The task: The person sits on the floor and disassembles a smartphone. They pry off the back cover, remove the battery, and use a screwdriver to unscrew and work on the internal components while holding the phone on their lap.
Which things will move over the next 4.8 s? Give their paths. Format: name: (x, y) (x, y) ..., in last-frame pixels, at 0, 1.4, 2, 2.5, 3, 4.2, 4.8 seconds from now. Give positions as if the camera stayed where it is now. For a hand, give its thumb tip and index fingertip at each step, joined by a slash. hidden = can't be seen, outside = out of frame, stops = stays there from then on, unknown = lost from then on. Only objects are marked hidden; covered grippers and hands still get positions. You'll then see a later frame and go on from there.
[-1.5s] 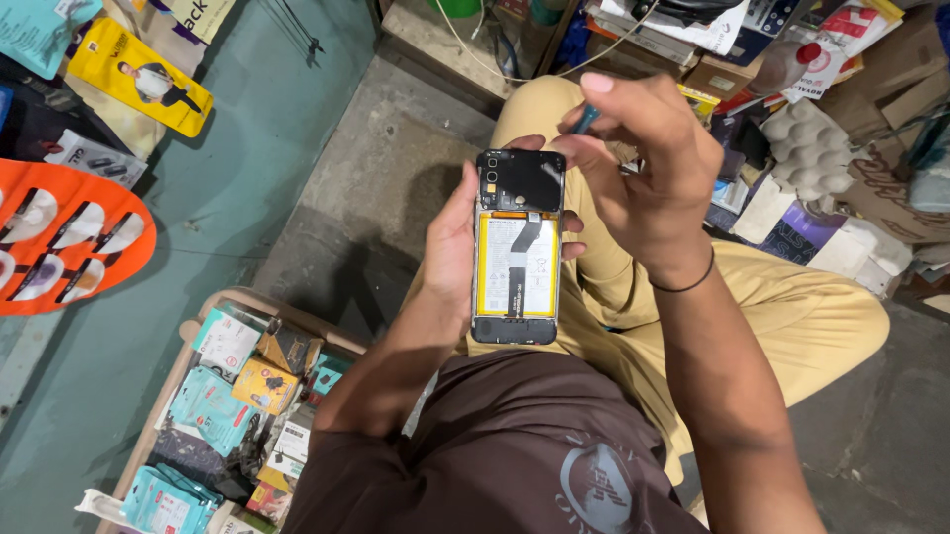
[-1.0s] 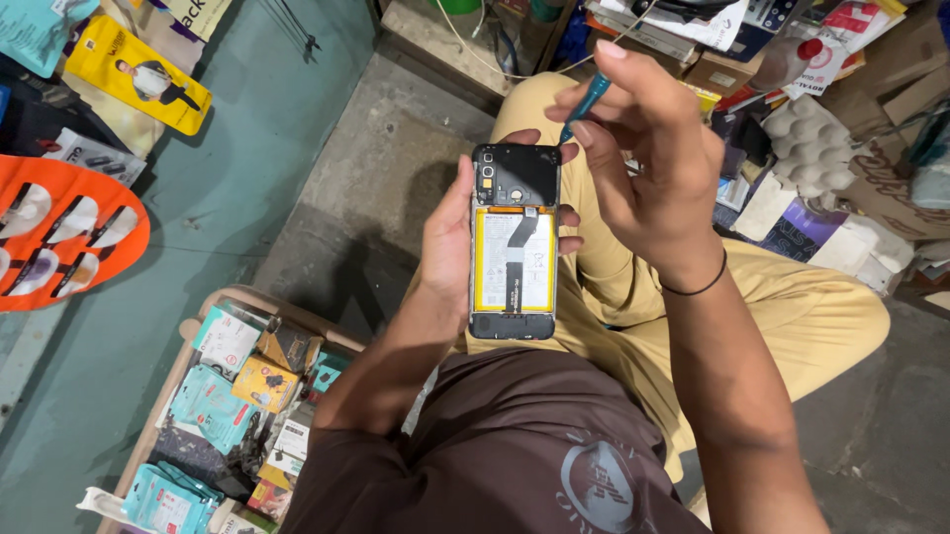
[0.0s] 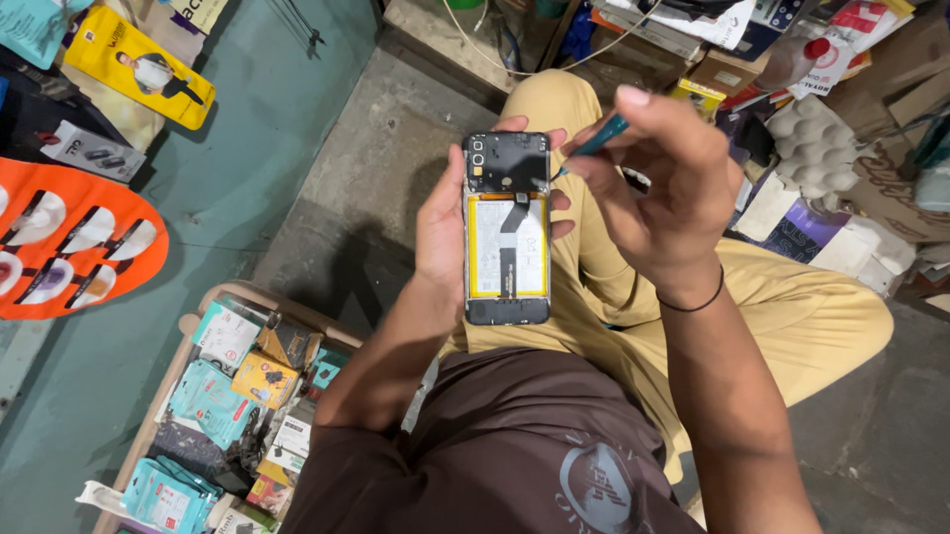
opened smartphone with exposed battery: (508, 228) (507, 224) (503, 250) (506, 286) stops
teal precision screwdriver: (597, 141) (548, 153) (555, 177) (551, 240) stops
left hand: (449, 142)/(524, 119) (448, 137)/(521, 117) (449, 168)/(517, 147) (454, 202)/(523, 186) (456, 201)/(527, 186) (462, 207)/(529, 194) (461, 209)/(528, 197)
right hand: (576, 155)/(635, 93) (531, 169)/(558, 121) (549, 199)/(572, 139) (555, 242)/(563, 213) (555, 243)/(571, 215) (541, 246)/(575, 214) (555, 246)/(571, 214)

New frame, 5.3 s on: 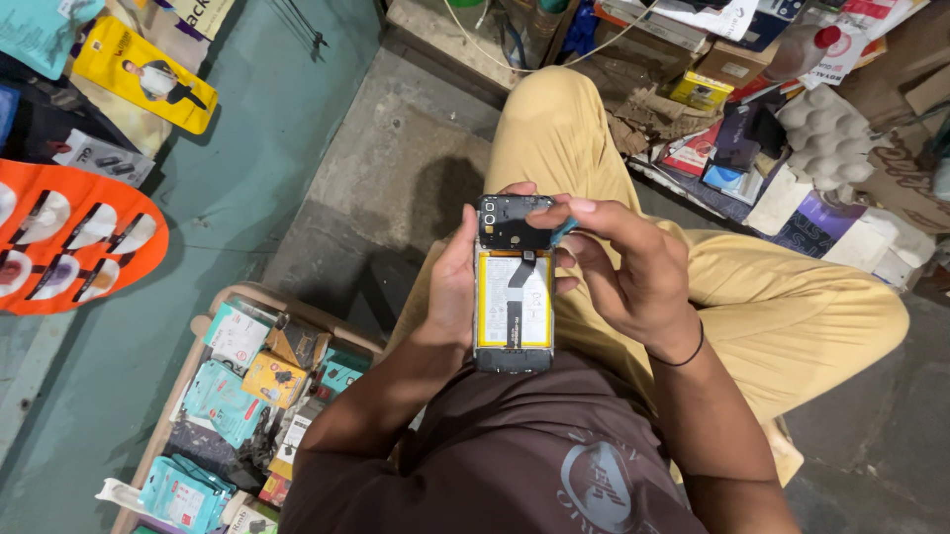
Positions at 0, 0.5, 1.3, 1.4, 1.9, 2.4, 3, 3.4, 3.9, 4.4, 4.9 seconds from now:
opened smartphone with exposed battery: (515, 283) (516, 283) (520, 283) (521, 282) (521, 283) (528, 291) stops
teal precision screwdriver: (563, 230) (564, 228) (584, 221) (589, 221) (618, 210) (595, 200) (567, 203) (562, 191) (560, 187) (554, 195) (551, 190)
left hand: (464, 202)/(530, 189) (465, 201)/(532, 185) (471, 201)/(539, 185) (471, 200)/(540, 185) (473, 201)/(541, 187) (478, 210)/(548, 196) (483, 206)/(558, 201) (490, 213)/(561, 213) (491, 213)/(564, 210) (494, 211)/(560, 227) (495, 208)/(566, 217)
right hand: (564, 238)/(581, 200) (567, 240)/(583, 206) (577, 232)/(609, 196) (586, 230)/(620, 192) (604, 219)/(666, 191) (573, 208)/(648, 188) (564, 207)/(598, 184) (538, 194)/(585, 174) (532, 224)/(581, 168) (550, 203)/(575, 172) (550, 199)/(565, 162)

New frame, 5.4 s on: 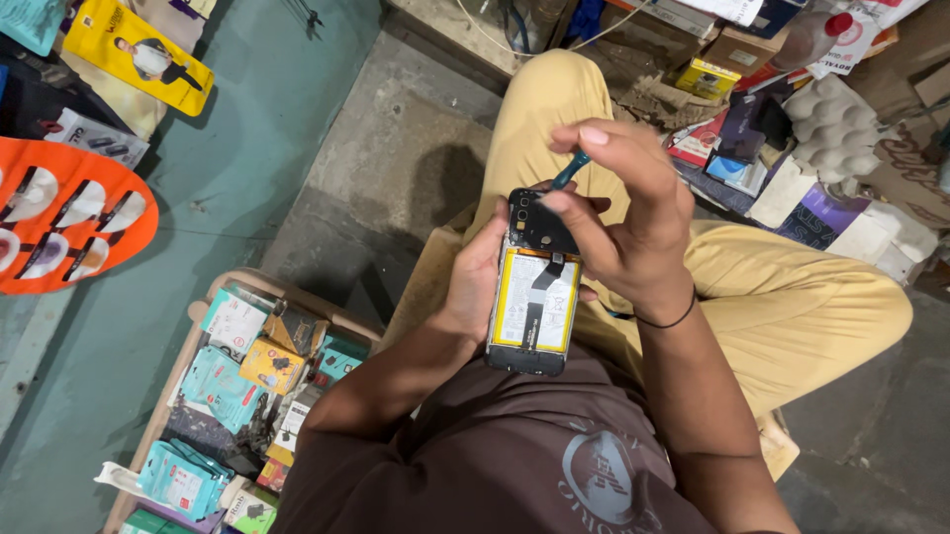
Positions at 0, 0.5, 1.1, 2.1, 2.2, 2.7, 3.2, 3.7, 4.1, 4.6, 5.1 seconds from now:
teal precision screwdriver: (570, 169) (579, 170) (586, 167) (578, 174) (573, 177) (541, 195) (558, 172) (577, 162) (552, 186) (568, 170) (566, 171)
left hand: (498, 203)/(569, 204) (500, 198)/(577, 202) (500, 199)/(570, 192) (502, 203)/(568, 214) (504, 202)/(572, 212) (500, 195)/(567, 219) (506, 199)/(565, 223) (508, 199)/(580, 224) (509, 202)/(576, 222) (519, 200)/(590, 222) (523, 203)/(589, 212)
right hand: (553, 194)/(598, 154) (550, 178)/(602, 136) (583, 178)/(616, 135) (568, 185)/(618, 152) (568, 184)/(607, 154) (546, 200)/(561, 184) (531, 184)/(583, 151) (556, 173)/(614, 133) (540, 191)/(584, 169) (566, 175)/(590, 140) (549, 176)/(585, 151)

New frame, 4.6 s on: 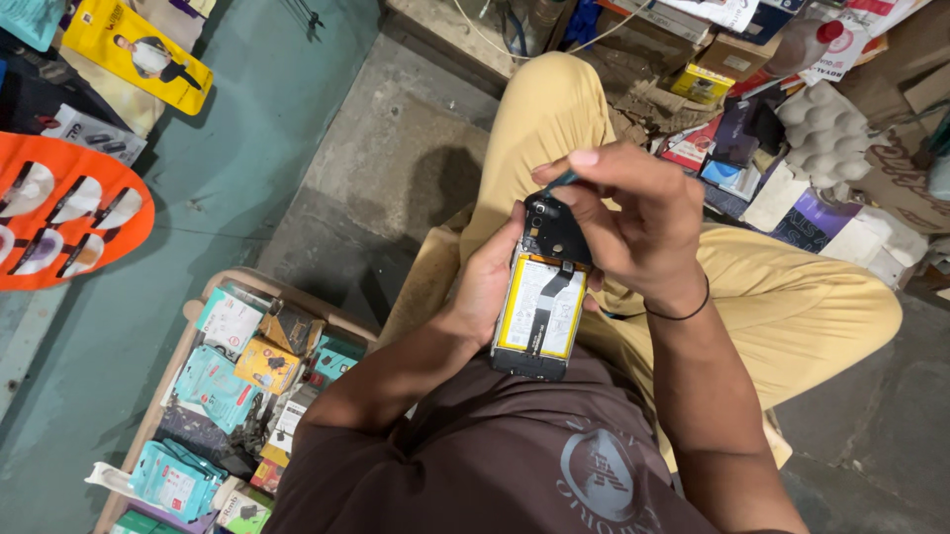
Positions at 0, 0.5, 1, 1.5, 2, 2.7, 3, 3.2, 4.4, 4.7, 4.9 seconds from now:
opened smartphone with exposed battery: (545, 286) (546, 289) (546, 287) (545, 286) (544, 286) (536, 275) (518, 257) (504, 247) (508, 225) stops
teal precision screwdriver: (561, 179) (560, 180) (558, 174) (564, 165) (561, 166) (537, 166) (511, 152) (486, 131) (486, 110) (487, 109) (495, 109)
left hand: (514, 206)/(584, 229) (518, 209)/(583, 218) (517, 203)/(582, 220) (515, 204)/(582, 220) (516, 200)/(580, 221) (504, 190)/(568, 204) (483, 175)/(549, 187) (465, 158)/(530, 169) (475, 139)/(537, 149) stops
right hand: (559, 184)/(582, 151) (543, 184)/(578, 161) (534, 183)/(570, 146) (554, 174)/(580, 132) (554, 183)/(579, 145) (519, 168)/(549, 135) (503, 163)/(516, 127) (480, 142)/(483, 99) (482, 122)/(470, 69) (484, 121)/(471, 69) (485, 133)/(486, 72)

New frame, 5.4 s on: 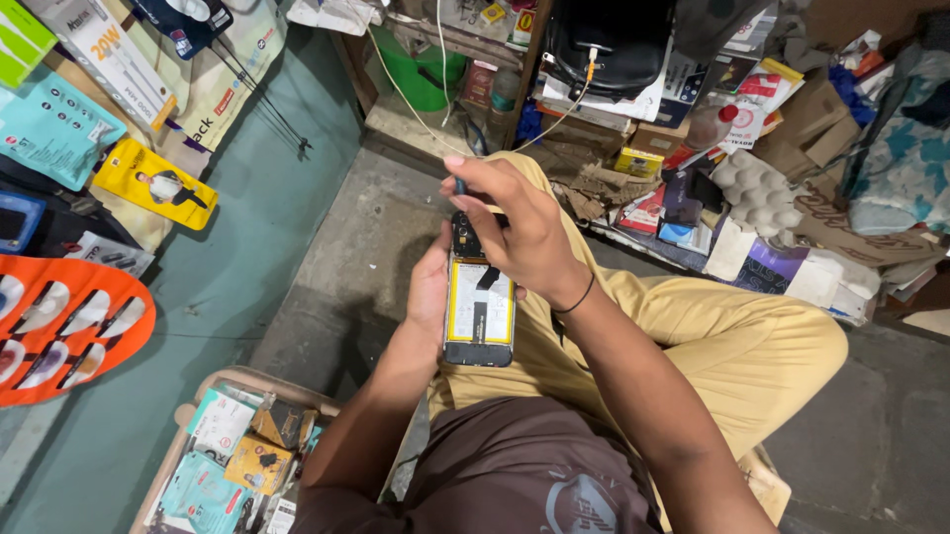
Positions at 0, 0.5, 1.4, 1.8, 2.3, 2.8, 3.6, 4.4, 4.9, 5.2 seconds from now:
teal precision screwdriver: (460, 187) (501, 179) (743, 292) hidden hidden hidden hidden hidden hidden hidden
left hand: (445, 221)/(500, 224) (450, 223)/(502, 221) (453, 214)/(493, 177) (453, 214)/(494, 177) (450, 216)/(490, 179) stops
right hand: (461, 201)/(456, 161) (488, 200)/(518, 147) (670, 271)/(760, 252) (921, 474)/outside (868, 531)/outside outside outside outside outside outside

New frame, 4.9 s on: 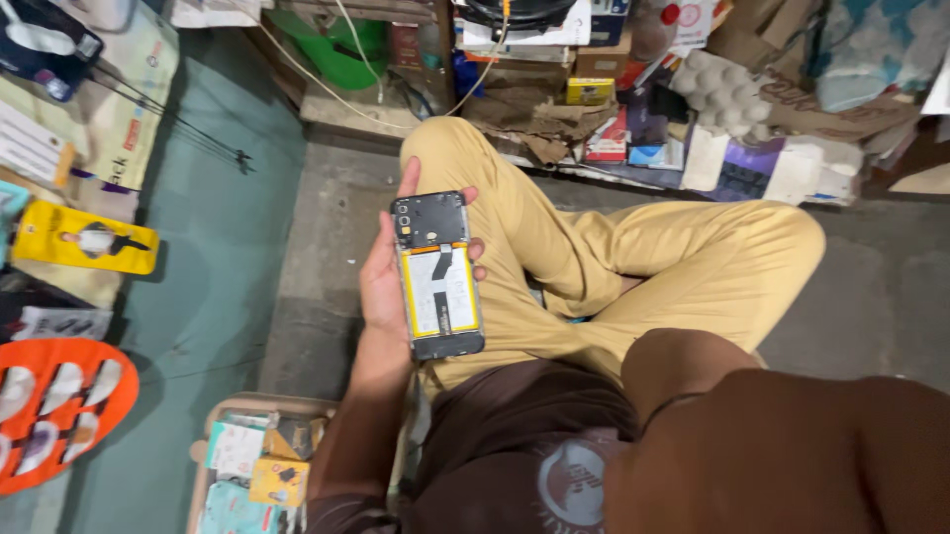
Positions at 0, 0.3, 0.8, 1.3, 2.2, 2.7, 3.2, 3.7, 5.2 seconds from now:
teal precision screwdriver: hidden hidden (870, 280) (922, 190) (917, 173) hidden hidden hidden (547, 153)
right hand: outside outside (919, 459)/(945, 371) (926, 323)/(921, 242) (914, 294)/(874, 220) (936, 313)/(869, 234) (945, 336)/(861, 251) outside/(855, 258) (517, 168)/(515, 144)

